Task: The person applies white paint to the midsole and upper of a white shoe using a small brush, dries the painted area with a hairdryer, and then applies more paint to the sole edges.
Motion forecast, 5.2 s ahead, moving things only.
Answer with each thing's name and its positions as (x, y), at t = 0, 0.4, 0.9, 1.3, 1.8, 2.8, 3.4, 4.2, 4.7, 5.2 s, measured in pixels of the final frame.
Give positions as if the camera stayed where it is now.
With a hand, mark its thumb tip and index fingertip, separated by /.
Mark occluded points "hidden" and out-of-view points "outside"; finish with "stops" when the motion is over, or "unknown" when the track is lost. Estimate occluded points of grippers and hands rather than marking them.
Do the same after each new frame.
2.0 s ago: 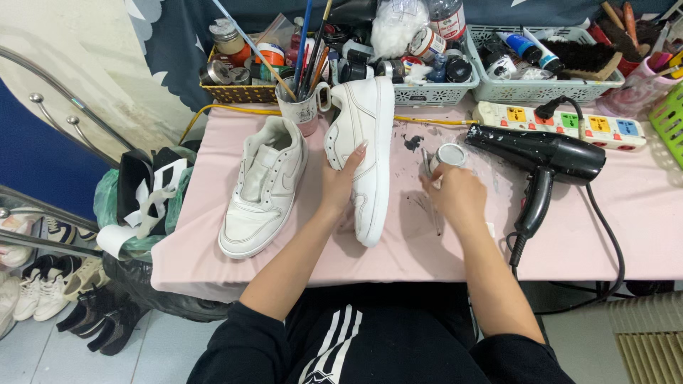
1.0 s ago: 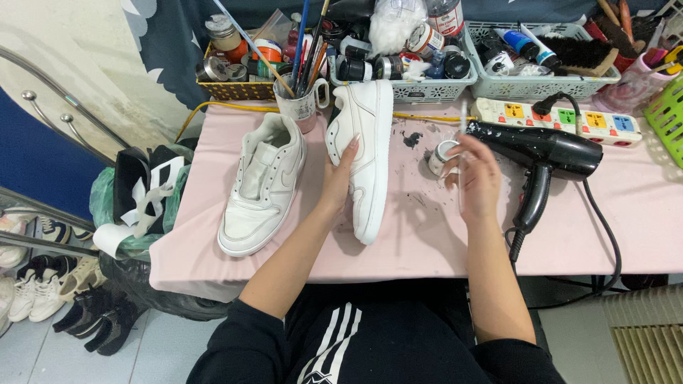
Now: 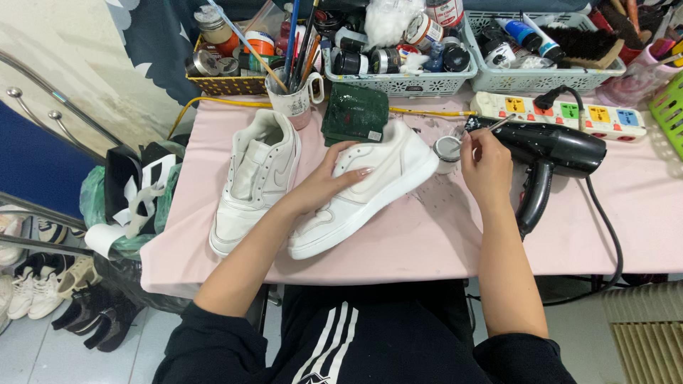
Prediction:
white sneaker: (368, 189) (370, 202) (366, 191) stops
thin clear-handled paintbrush: (486, 131) (514, 145) (499, 216) (494, 221) (481, 223) (443, 228) (444, 229) (441, 233) (450, 232) (425, 244)
left hand: (368, 172)/(358, 141) (380, 186)/(376, 159) (362, 173)/(366, 170) (357, 168)/(365, 171) (358, 173)/(360, 181) (356, 169)/(365, 172) stops
right hand: (464, 137)/(468, 141) (517, 142)/(512, 142) (487, 207)/(484, 206) (485, 210)/(491, 214) (465, 209)/(473, 214) (425, 219)/(434, 219) (427, 220)/(435, 222) (422, 221)/(430, 219) (428, 219)/(439, 218) (410, 229)/(417, 228)

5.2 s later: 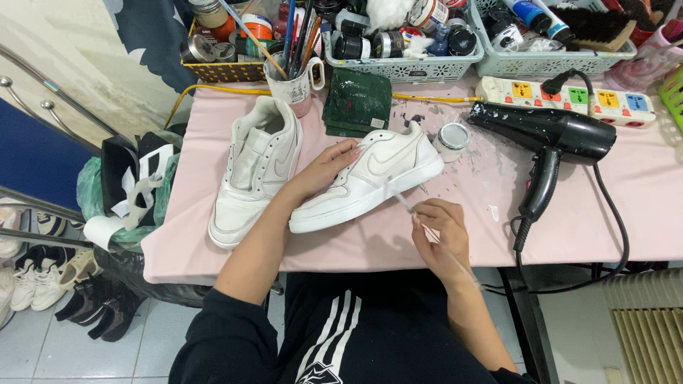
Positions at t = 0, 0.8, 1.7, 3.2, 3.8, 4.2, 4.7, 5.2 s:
thin clear-handled paintbrush: (432, 233) (468, 212) (464, 216) (455, 216) (452, 213) (539, 194) (509, 124) (502, 128)
left hand: (359, 153)/(369, 154) (360, 157)/(366, 161) (356, 153)/(366, 153) (366, 158)/(369, 167) (370, 161)/(372, 171) (364, 155)/(365, 163) (353, 150)/(351, 157) (353, 148)/(351, 156)
right hand: (416, 218)/(424, 217) (447, 196)/(454, 196) (444, 194)/(451, 192) (431, 204)/(437, 205) (417, 196)/(426, 200) (493, 166)/(503, 172) (489, 119)/(498, 127) (483, 122)/(491, 132)

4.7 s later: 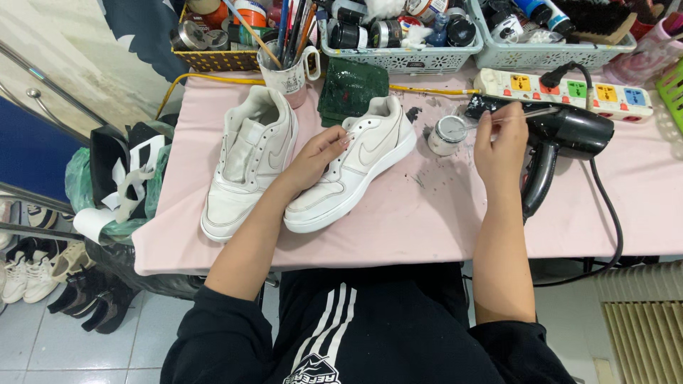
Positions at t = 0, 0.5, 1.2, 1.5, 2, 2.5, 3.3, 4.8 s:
white sneaker: (354, 166) (354, 166) (354, 166) (356, 184) stops
thin clear-handled paintbrush: (505, 118) (497, 122) (527, 170) (546, 184) (495, 194) (503, 205) (477, 222) (466, 209)
left hand: (347, 144)/(345, 151) (347, 141)/(344, 150) (338, 140)/(342, 147) (344, 155)/(353, 161) (343, 157)/(351, 164) (344, 158)/(351, 167) (348, 157)/(355, 166) (346, 156)/(353, 162)
right hand: (485, 113)/(494, 121) (479, 116)/(487, 126) (520, 150)/(527, 160) (541, 166)/(542, 180) (477, 180)/(485, 187) (479, 187)/(488, 194) (456, 200)/(465, 205) (454, 198)/(460, 203)

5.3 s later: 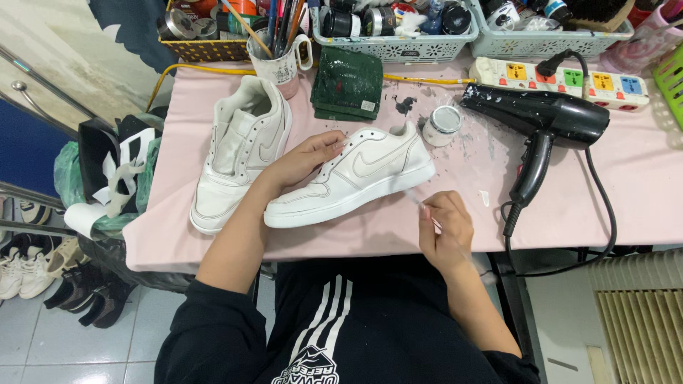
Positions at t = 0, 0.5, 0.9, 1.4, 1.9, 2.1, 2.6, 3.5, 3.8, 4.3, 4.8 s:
white sneaker: (353, 177) (354, 156) (350, 156) (351, 155) (351, 156) (352, 156) stops
thin clear-handled paintbrush: (443, 229) (497, 198) (440, 177) (442, 178) (457, 189) (505, 156) (471, 108) (529, 111) (514, 135) (443, 183) (438, 179)
left hand: (342, 147)/(347, 155) (333, 127)/(342, 132) (335, 128)/(341, 137) (335, 127)/(343, 136) (337, 127)/(345, 135) (338, 128)/(346, 138) (340, 132)/(348, 141) (342, 133)/(351, 142) stops
right hand: (425, 205)/(433, 211) (485, 177)/(492, 183) (424, 161)/(429, 167) (428, 163)/(431, 169) (446, 171)/(447, 180) (497, 143)/(498, 154) (455, 107)/(467, 112) (510, 89)/(513, 113) (522, 116)/(516, 141) (423, 170)/(431, 174) (421, 164)/(427, 174)

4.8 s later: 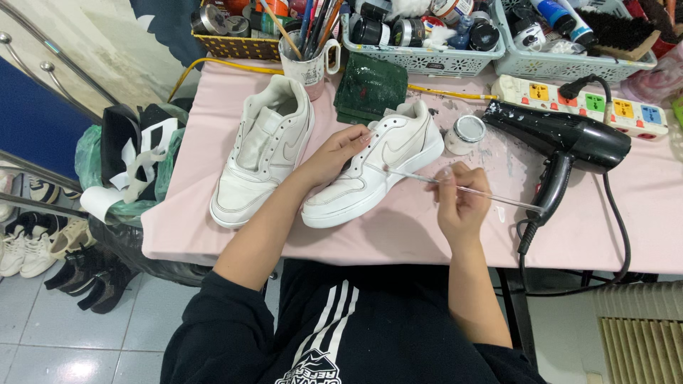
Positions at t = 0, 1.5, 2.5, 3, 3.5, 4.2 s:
thin clear-handled paintbrush: (462, 189) (459, 188) (438, 206) (454, 218) (462, 203) (540, 188)
right hand: (446, 172)/(451, 183) (432, 173)/(442, 178) (415, 187)/(427, 188) (412, 202)/(428, 198) (436, 188)/(443, 188) (513, 158)/(513, 166)

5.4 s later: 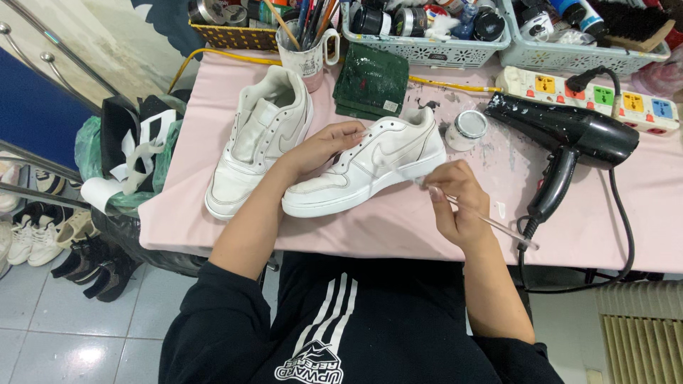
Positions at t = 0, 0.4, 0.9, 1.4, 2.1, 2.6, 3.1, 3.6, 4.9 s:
thin clear-handled paintbrush: (459, 204) (440, 199) (452, 201) (447, 204) (485, 186) (465, 190) (478, 189) (487, 185) (497, 182)
left hand: (362, 137)/(370, 144) (362, 137)/(370, 143) (362, 139)/(371, 144) (362, 137)/(369, 146) (363, 138)/(369, 145) (362, 139)/(370, 143) (363, 139)/(370, 145) (362, 139)/(371, 143) (353, 122)/(366, 121)
right hand: (429, 181)/(438, 186) (417, 185)/(423, 187) (427, 181)/(436, 184) (424, 187)/(433, 190) (462, 167)/(465, 174) (445, 173)/(449, 180) (465, 165)/(470, 174) (464, 165)/(468, 171) (484, 163)/(489, 159)

